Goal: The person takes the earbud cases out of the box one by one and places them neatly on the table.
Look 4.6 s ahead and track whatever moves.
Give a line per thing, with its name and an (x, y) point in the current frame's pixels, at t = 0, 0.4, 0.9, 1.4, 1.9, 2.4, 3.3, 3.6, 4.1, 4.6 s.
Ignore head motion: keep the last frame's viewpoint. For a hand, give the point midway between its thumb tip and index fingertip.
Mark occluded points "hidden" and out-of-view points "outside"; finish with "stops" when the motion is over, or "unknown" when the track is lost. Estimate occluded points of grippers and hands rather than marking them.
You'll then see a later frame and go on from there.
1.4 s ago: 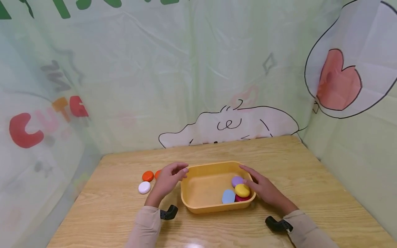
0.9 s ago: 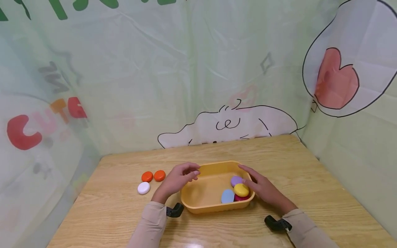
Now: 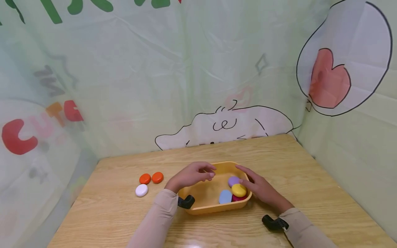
yellow earbud case: (239, 190) (239, 190) (239, 190) (240, 191) (240, 190) (239, 185) (219, 176) (213, 175) (203, 173) (189, 173)
left hand: (224, 173) (236, 178) (245, 186) (249, 190) (250, 190) (248, 185) (229, 175) (223, 174) (213, 173) (199, 172)

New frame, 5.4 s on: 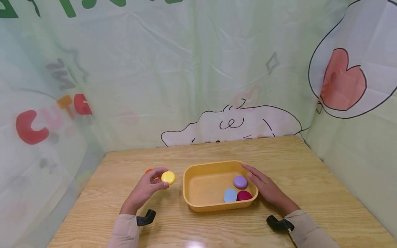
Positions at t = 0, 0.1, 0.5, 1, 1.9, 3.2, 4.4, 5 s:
yellow earbud case: (168, 178) (166, 178) (159, 180) (159, 183) (160, 184) hidden (159, 185) (159, 185)
left hand: (178, 177) (176, 177) (169, 180) (168, 181) (170, 182) (193, 173) (226, 166) (236, 173)

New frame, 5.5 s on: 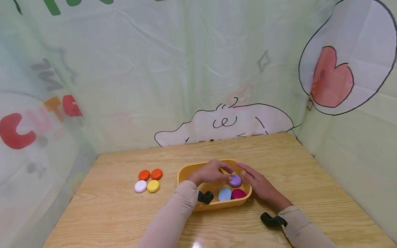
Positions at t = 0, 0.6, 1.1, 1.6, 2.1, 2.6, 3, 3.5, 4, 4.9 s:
purple earbud case: (234, 180) (235, 181) (235, 182) (233, 179) (227, 173) (218, 172) (210, 174) (196, 174) (185, 177) (152, 182)
left hand: (242, 176) (245, 180) (244, 181) (244, 178) (238, 173) (229, 171) (220, 172) (206, 172) (195, 175) (164, 180)

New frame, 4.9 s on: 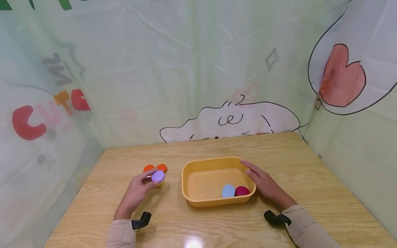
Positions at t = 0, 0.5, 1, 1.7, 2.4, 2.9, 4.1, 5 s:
purple earbud case: (158, 177) (145, 181) (139, 187) (141, 194) stops
left hand: (169, 176) (156, 178) (149, 184) (149, 188) (156, 172) (183, 164) (222, 167) (241, 178)

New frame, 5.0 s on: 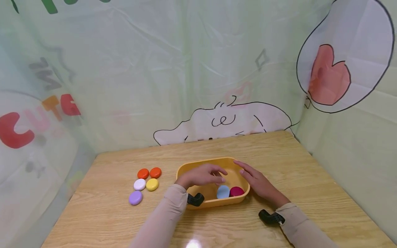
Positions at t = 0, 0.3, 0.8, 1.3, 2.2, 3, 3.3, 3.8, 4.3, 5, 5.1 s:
magenta earbud case: (236, 192) (236, 192) (236, 192) (237, 192) (238, 190) (230, 179) (224, 176) (213, 173) (201, 174) (188, 173) (185, 173)
left hand: (235, 178) (242, 183) (248, 188) (246, 191) (246, 188) (240, 177) (233, 173) (222, 170) (210, 170) (198, 172) (196, 171)

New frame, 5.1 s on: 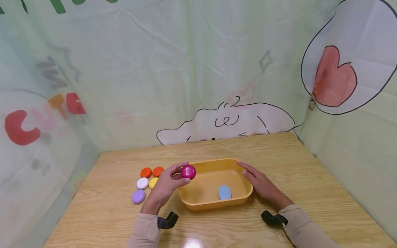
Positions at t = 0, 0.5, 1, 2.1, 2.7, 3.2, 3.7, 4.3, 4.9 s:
magenta earbud case: (188, 172) (171, 175) (156, 179) (152, 193) (152, 193) (156, 195) (156, 195) (156, 195) hidden
left hand: (199, 171) (182, 174) (167, 178) (163, 192) (163, 191) (166, 183) (186, 175) (205, 173) (221, 177)

